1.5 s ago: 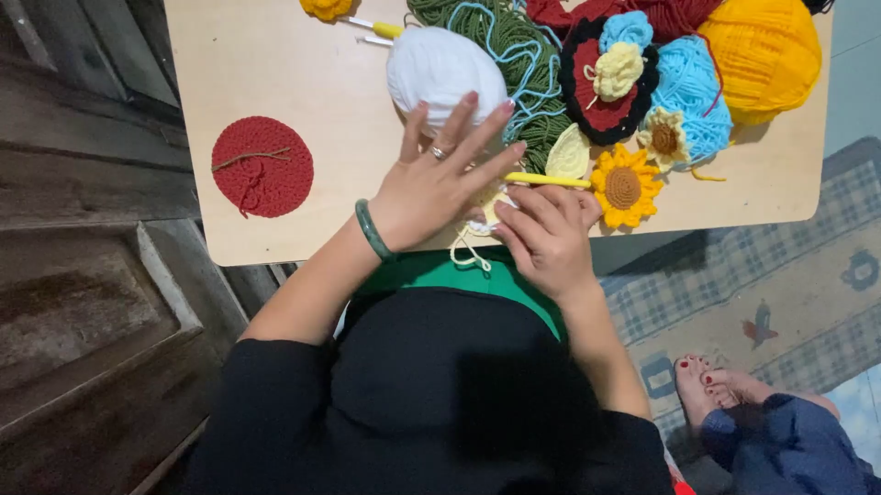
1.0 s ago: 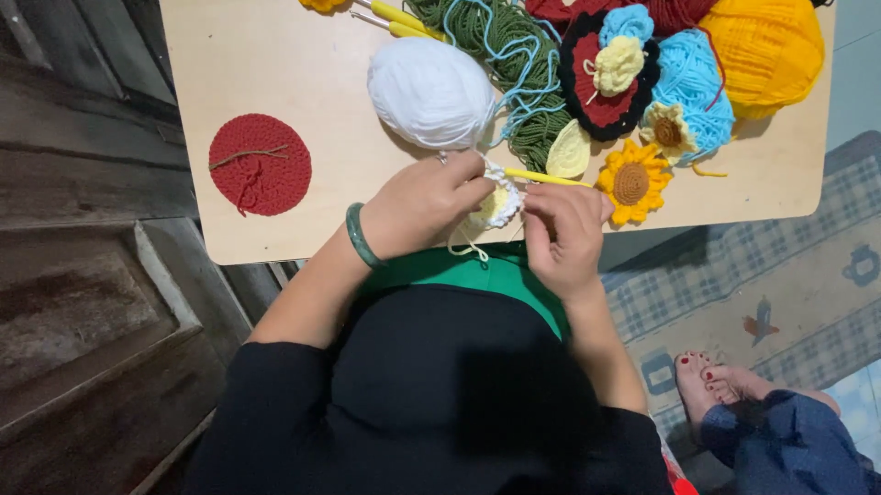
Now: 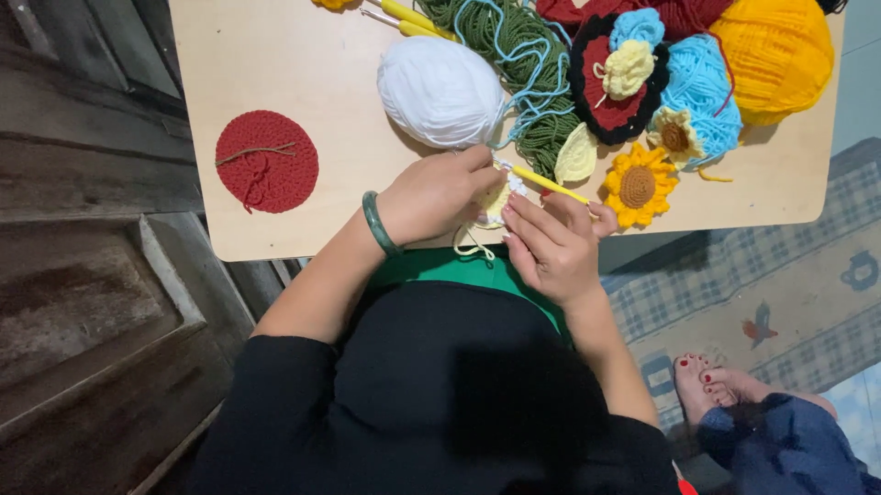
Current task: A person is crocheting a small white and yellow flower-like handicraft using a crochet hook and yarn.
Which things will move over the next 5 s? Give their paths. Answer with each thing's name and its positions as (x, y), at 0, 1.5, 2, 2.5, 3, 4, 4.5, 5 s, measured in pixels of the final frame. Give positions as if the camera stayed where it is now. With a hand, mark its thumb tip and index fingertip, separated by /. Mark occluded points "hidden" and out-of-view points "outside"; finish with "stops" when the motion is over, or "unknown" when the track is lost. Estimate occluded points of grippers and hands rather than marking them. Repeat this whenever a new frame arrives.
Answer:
white and yellow crochet flower: (498, 197) (486, 189) (492, 193) (494, 192) (504, 197) (497, 188) (499, 202) (487, 213)
yellow crochet hook: (548, 186) (533, 180) (539, 191) (541, 200) (533, 187) (531, 188) (533, 201) (518, 175)
left hand: (486, 214)/(492, 182) (457, 193)/(468, 160) (479, 224)/(490, 180) (488, 239)/(504, 214) (503, 209)/(503, 198) (500, 224)/(509, 211) (509, 216)/(522, 156) (496, 182)/(491, 191)
right hand: (509, 233)/(504, 212) (498, 206)/(511, 177) (501, 222)/(515, 186) (518, 219)/(520, 214) (525, 211)/(529, 195) (539, 197)/(537, 184) (542, 210)/(536, 193) (532, 172)/(517, 162)

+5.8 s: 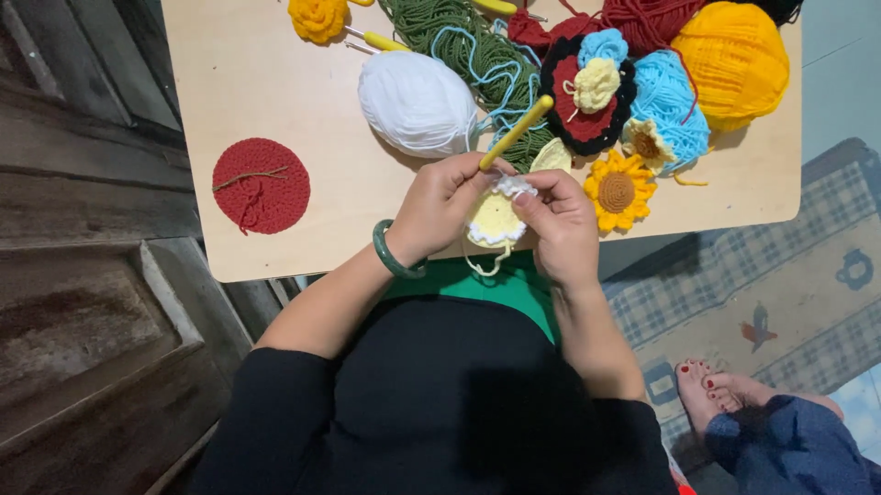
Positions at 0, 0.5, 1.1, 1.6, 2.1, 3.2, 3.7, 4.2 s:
white and yellow crochet flower: (498, 212) (512, 195) (520, 197) (521, 203) (517, 190) stops
yellow crochet hook: (515, 133) (486, 136) (487, 133) (531, 117) (507, 101) (512, 93) (522, 102) (508, 87)
left hand: (494, 169)/(512, 164) (479, 164)/(508, 150) (486, 173)/(511, 142) (494, 170)/(516, 165) (479, 158)/(501, 150) (481, 154)/(503, 142) (490, 159)/(508, 150) (477, 153)/(500, 141)
right hand: (521, 193)/(525, 181) (559, 180)/(546, 180) (561, 192)/(552, 191) (581, 190)/(540, 167) (565, 199)/(570, 157) (526, 194)/(599, 156) (534, 166)/(532, 170) (594, 171)/(545, 160)

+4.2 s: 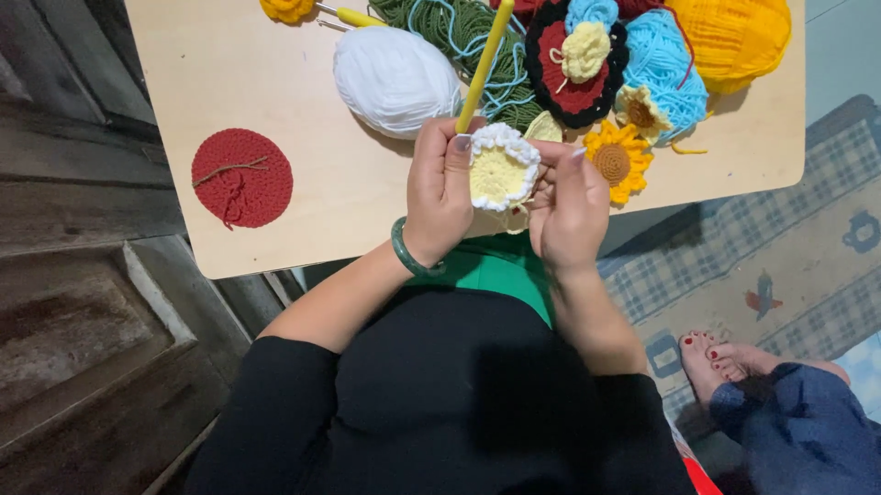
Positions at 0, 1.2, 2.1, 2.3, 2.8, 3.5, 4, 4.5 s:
white and yellow crochet flower: (501, 169) (504, 167) (504, 188) (499, 190) (504, 196) (506, 196) (511, 214) (509, 206)
yellow crochet hook: (485, 66) (472, 60) (508, 70) (495, 68) (504, 77) (484, 87) (506, 127) (520, 107)
left hand: (456, 138)/(480, 124) (459, 132)/(485, 128) (467, 141)/(496, 138) (463, 139)/(492, 137) (467, 144)/(499, 145) (467, 151)/(495, 155) (477, 170)/(508, 172) (484, 159)/(509, 163)
right hand: (583, 151)/(532, 141) (530, 192)/(568, 124) (549, 174)/(544, 166) (547, 177)/(537, 176) (560, 180)/(551, 175) (529, 206)/(584, 159) (542, 209)/(541, 196) (550, 180)/(540, 189)

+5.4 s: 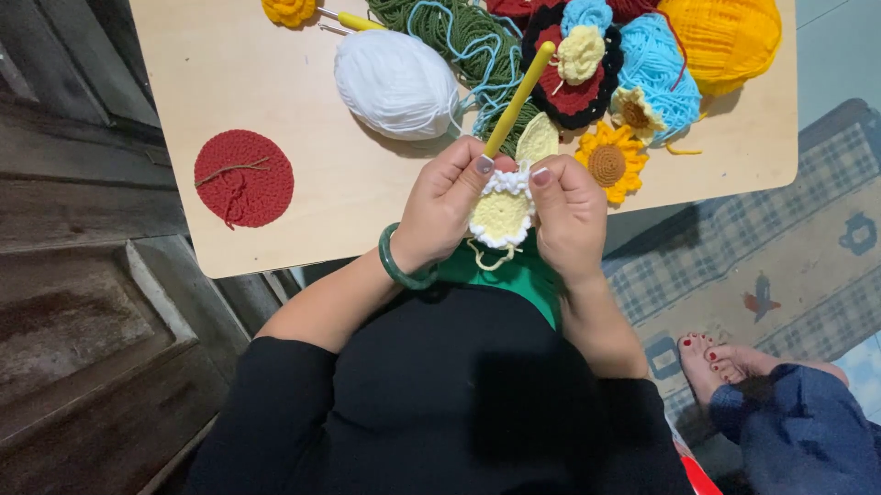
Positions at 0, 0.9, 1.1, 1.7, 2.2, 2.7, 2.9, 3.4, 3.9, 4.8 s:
white and yellow crochet flower: (501, 212) (503, 190) (495, 188) (474, 239) (482, 230) (506, 237) (495, 230) (486, 213) (492, 217) (496, 227)
yellow crochet hook: (519, 100) (528, 101) (531, 112) (541, 214) (537, 221) (570, 238) (553, 228) (529, 206) (531, 212) (532, 225)
red coaster with black border: (570, 67) (570, 67) (570, 67) (570, 67) (570, 67) (570, 67) (570, 67) (574, 52) (800, 103) (759, 130)
cream crochet rose: (580, 54) (580, 54) (580, 54) (580, 54) (580, 54) (580, 54) (580, 54) (590, 40) (624, 36) (624, 36)
left hand: (484, 150)/(506, 162) (486, 151)/(500, 153) (489, 152)/(486, 154) (488, 210)/(477, 211) (487, 211)/(480, 212) (512, 218)/(517, 210) (498, 201)/(499, 198) (468, 178)/(470, 189) (475, 181)/(477, 187) (481, 189)/(485, 197)
right hand: (545, 168)/(535, 194) (538, 168)/(532, 176) (515, 156)/(527, 157) (509, 228)/(519, 187) (512, 253)/(530, 200) (527, 228)/(546, 224) (518, 227)/(531, 204) (575, 98)/(578, 88) (830, 149)/(846, 118) (709, 128)/(789, 94)

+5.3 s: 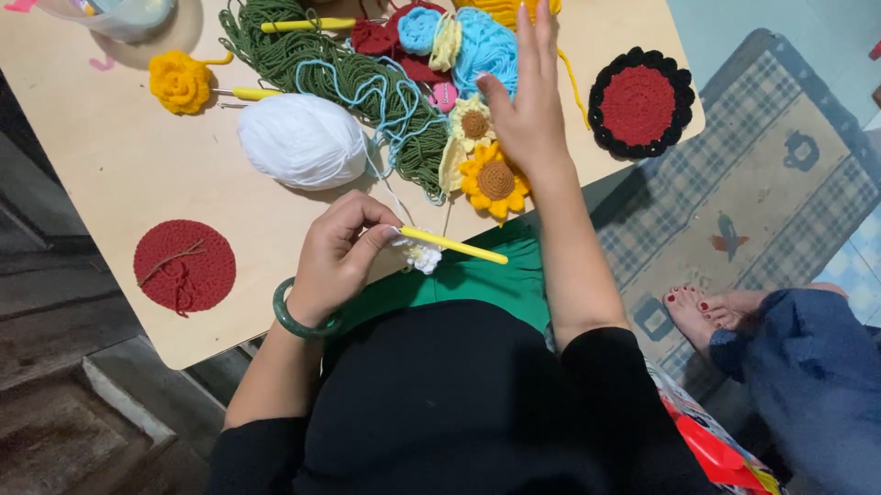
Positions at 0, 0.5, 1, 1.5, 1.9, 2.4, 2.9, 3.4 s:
white and yellow crochet flower: (420, 254) (423, 256) (419, 249) (451, 244) (466, 225) (472, 238) (474, 247) (503, 242)
yellow crochet hook: (452, 245) (455, 248) (451, 240) (491, 229) (523, 215) (533, 229) (545, 219) (576, 206)
red coaster with black border: (640, 104) (635, 97) (613, 96) (603, 101) stops
left hand: (393, 224)/(396, 230) (397, 225)/(401, 232) (392, 221)/(398, 225) (427, 210)/(429, 211) (468, 216)/(467, 174) (477, 235)/(461, 160) (452, 219)/(460, 180) (432, 221)/(446, 229)
right hand: (482, 70)/(524, 7) (610, 106)/(641, 70) (574, 102)/(613, 60) (456, 254)/(463, 193) (480, 212)/(484, 194) (488, 224)/(496, 219) (501, 223)/(510, 215) (547, 217)/(551, 206)

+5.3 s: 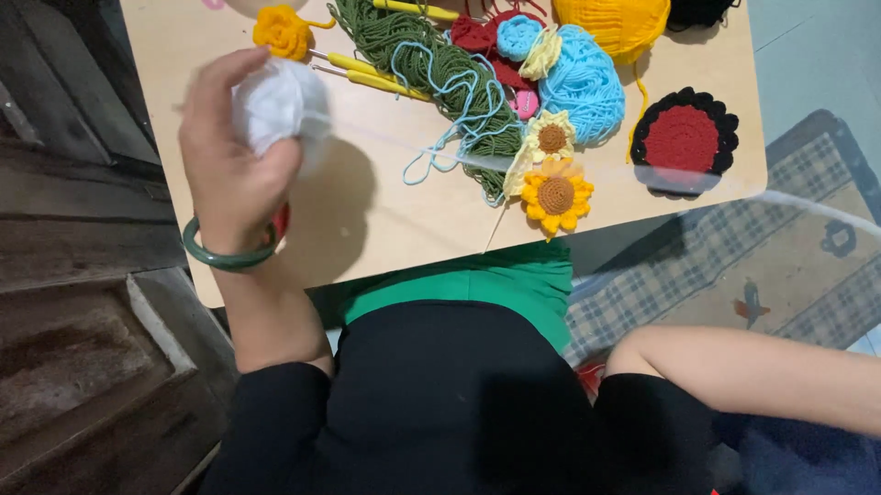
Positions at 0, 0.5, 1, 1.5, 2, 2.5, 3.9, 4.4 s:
white and yellow crochet flower: hidden (599, 251) (524, 237) (525, 238) (514, 256) (512, 260) (496, 267) (513, 267)
yellow crochet hook: hidden (712, 198) (602, 189) (608, 206) (584, 278) (586, 281) (622, 253) (560, 298)
white yarn ball: (279, 110) (327, 127) (339, 135) stops
orange crochet sunflower: (556, 195) (556, 195) (548, 174) (552, 183) (555, 195) stops
left hand: (277, 135)/(255, 57) (430, 194)/(449, 140) (496, 224)/(494, 200) (477, 208)/(517, 203) (530, 237)/(531, 181) (543, 243)/(546, 186) (524, 257)/(541, 203) (527, 242)/(535, 192)

